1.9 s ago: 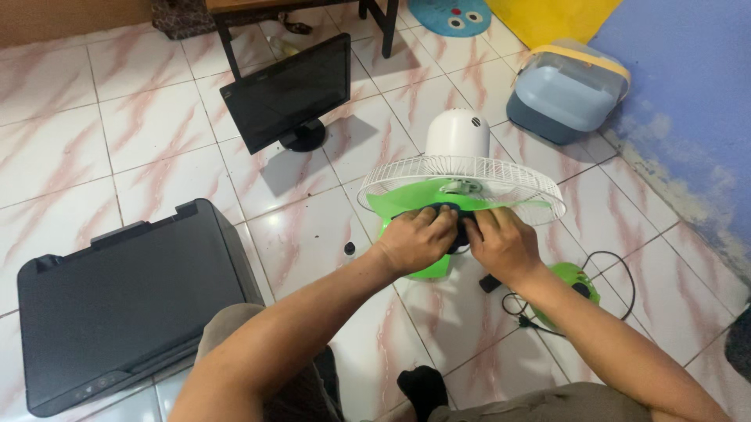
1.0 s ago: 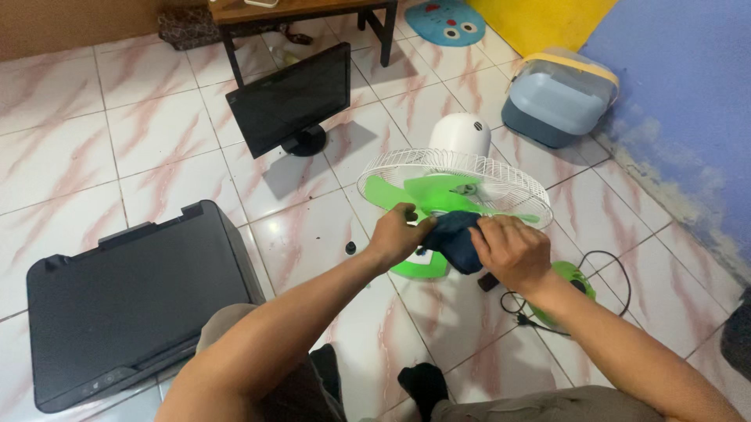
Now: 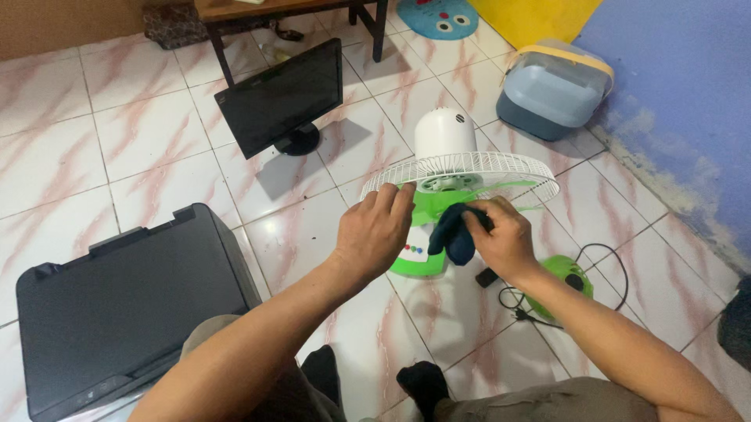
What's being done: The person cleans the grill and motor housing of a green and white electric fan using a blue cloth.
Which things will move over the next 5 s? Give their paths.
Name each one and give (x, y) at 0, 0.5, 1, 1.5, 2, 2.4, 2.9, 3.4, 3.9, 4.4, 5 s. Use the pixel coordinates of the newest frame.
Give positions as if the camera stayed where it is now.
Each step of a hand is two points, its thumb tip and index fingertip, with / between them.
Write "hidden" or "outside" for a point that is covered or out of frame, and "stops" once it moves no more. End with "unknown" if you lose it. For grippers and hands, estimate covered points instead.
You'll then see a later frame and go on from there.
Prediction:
dark blue cloth: (456, 232) (466, 252) (476, 222) (464, 233) (445, 230) (443, 225) (435, 231) (448, 215) (468, 216) (525, 217) (468, 213)
left hand: (411, 212)/(412, 186) (405, 211)/(409, 190) (421, 213)/(429, 195) (428, 215)/(432, 196) (430, 204)/(432, 192) (431, 199)/(430, 192) (424, 195)/(427, 184) (423, 221)/(434, 208) (422, 219)/(428, 209) (421, 216)/(405, 221) (421, 213)/(437, 176)
right hand: (467, 214)/(472, 203) (475, 226)/(486, 228) (505, 208)/(506, 207) (474, 225)/(484, 176) (448, 232)/(462, 196) (450, 236)/(443, 206) (444, 253)/(427, 222) (463, 211)/(460, 196) (491, 222)/(494, 210) (533, 219)/(547, 190) (481, 222)/(484, 187)

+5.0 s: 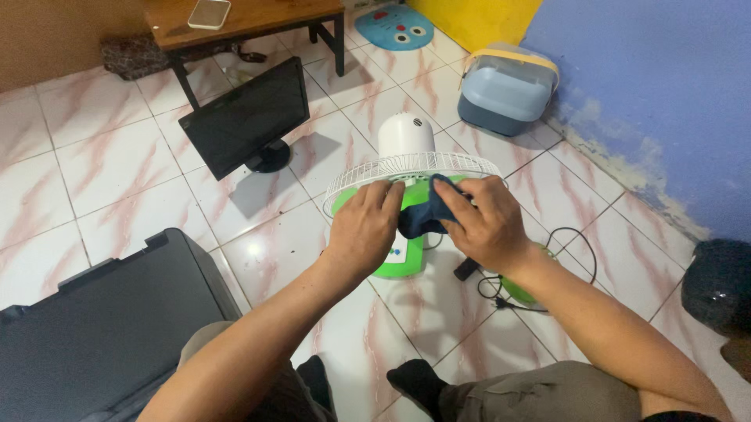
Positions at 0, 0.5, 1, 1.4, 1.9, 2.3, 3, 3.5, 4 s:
dark blue cloth: (429, 210) (412, 216) (445, 205) (489, 199) (489, 217) (455, 200) (422, 215) (439, 213) (500, 197)
left hand: (387, 215)/(398, 178) (396, 222)/(393, 214) (390, 218)/(384, 217) (416, 221)/(418, 208) (424, 217)/(415, 192) (421, 213)/(422, 181) (412, 224)/(411, 212) (402, 223)/(393, 221) (384, 221)/(385, 214)
right hand: (444, 216)/(439, 183) (436, 202)/(425, 194) (474, 201)/(463, 188) (520, 205)/(512, 176) (511, 221)/(511, 191) (476, 204)/(470, 170) (434, 208)/(423, 195) (475, 204)/(468, 195) (520, 194)/(522, 172)

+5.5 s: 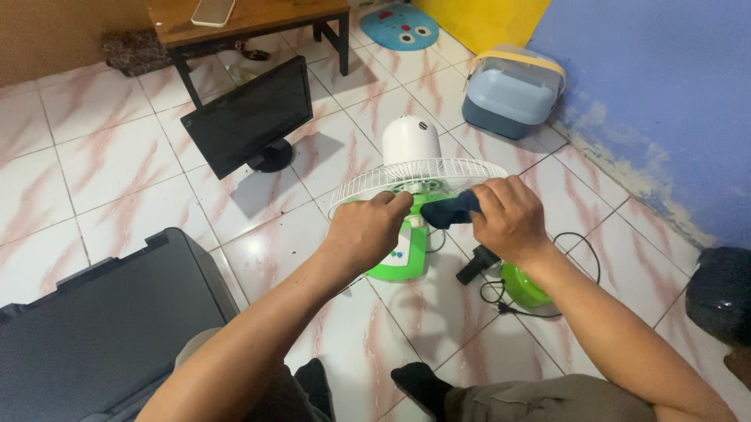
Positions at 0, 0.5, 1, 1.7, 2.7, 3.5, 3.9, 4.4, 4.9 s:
dark blue cloth: (453, 210) (509, 192) (481, 220) (501, 193) (434, 139) (488, 187) (503, 170) (403, 199) (389, 211)
left hand: (394, 218)/(399, 207) (389, 217)/(366, 226) (435, 227)/(431, 201) (399, 210)/(389, 208) (347, 182)/(370, 147) (361, 179)/(371, 148) (373, 185)/(385, 153) (382, 203)/(390, 162) (380, 211)/(387, 161)
right hand: (477, 202)/(474, 190) (535, 190)/(537, 173) (495, 210)/(480, 183) (513, 192)/(526, 173) (437, 136)/(431, 112) (472, 182)/(457, 178) (514, 162)/(522, 146) (410, 205)/(415, 179) (385, 212)/(395, 190)

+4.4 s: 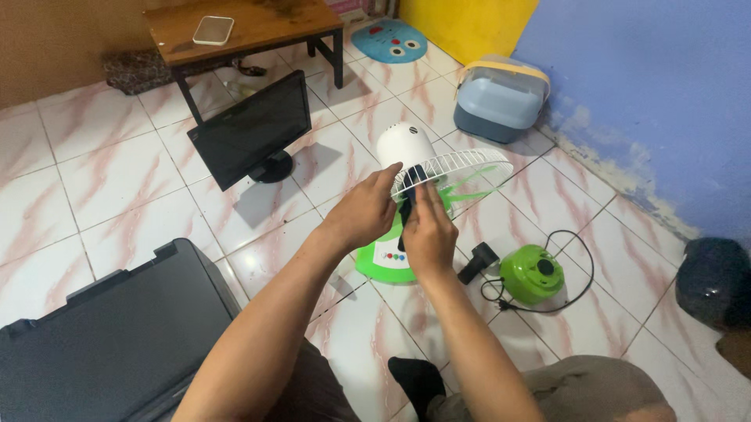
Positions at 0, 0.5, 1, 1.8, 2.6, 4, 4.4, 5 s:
dark blue cloth: (410, 199) (395, 212) (388, 230) (358, 266) (373, 274) (359, 245) (354, 253) (356, 272)
left hand: (389, 204)/(396, 165) (388, 211)/(393, 164) (399, 204)/(395, 172) (366, 228)/(394, 167) (365, 217)/(381, 175) (374, 228)/(373, 192) (374, 227)/(372, 192) (372, 220)/(366, 184)
right hand: (416, 205)/(419, 180) (392, 213)/(400, 192) (374, 229)/(387, 212) (363, 251)/(363, 240) (374, 262)/(362, 244) (350, 241)/(358, 225) (350, 253)/(358, 232) (353, 259)/(363, 253)

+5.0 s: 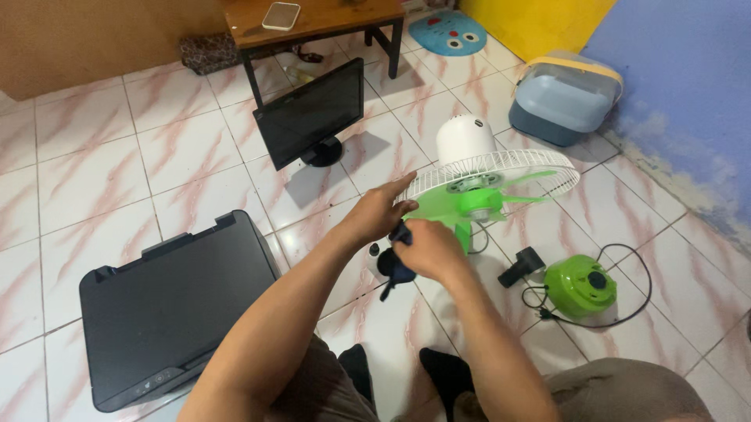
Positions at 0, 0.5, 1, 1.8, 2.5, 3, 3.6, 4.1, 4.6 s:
green and white electric fan: (471, 184) (459, 177) (462, 181) (464, 168) (454, 166) (432, 151) (432, 138) (426, 140) (425, 139)
dark blue cloth: (397, 258) (411, 160) (419, 163) (550, 198) (470, 204) (446, 214) (479, 195) (417, 122) (427, 145)
left hand: (419, 208)/(417, 172) (413, 201)/(410, 185) (413, 199)/(415, 181) (376, 172)/(397, 135) (382, 132)/(375, 126) (440, 129)/(429, 117) (393, 127)/(389, 119) (390, 142)/(390, 131) (387, 136)/(392, 133)
right hand: (396, 244)/(406, 240) (428, 200)/(415, 162) (422, 175)/(429, 176) (508, 191)/(501, 173) (446, 199)/(448, 181) (438, 189)/(451, 184) (475, 187)/(476, 176) (432, 134)/(427, 110) (434, 163)/(427, 140)

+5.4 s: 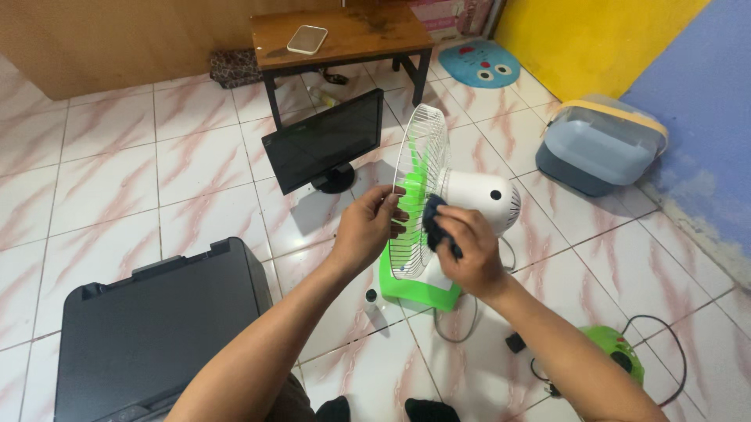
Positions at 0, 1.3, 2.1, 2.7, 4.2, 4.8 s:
dark blue cloth: (437, 225) (419, 245) (422, 237) (427, 229) (445, 242) (446, 186)
left hand: (395, 199)/(404, 196) (391, 232)/(401, 218) (383, 221)/(392, 210) (388, 226)/(387, 216) (397, 230)/(391, 225) (399, 230)/(393, 224)
right hand: (444, 236)/(439, 217) (433, 255)/(421, 234) (433, 249)/(427, 223) (423, 244)/(427, 224) (454, 262)/(445, 247) (425, 236)/(439, 200)

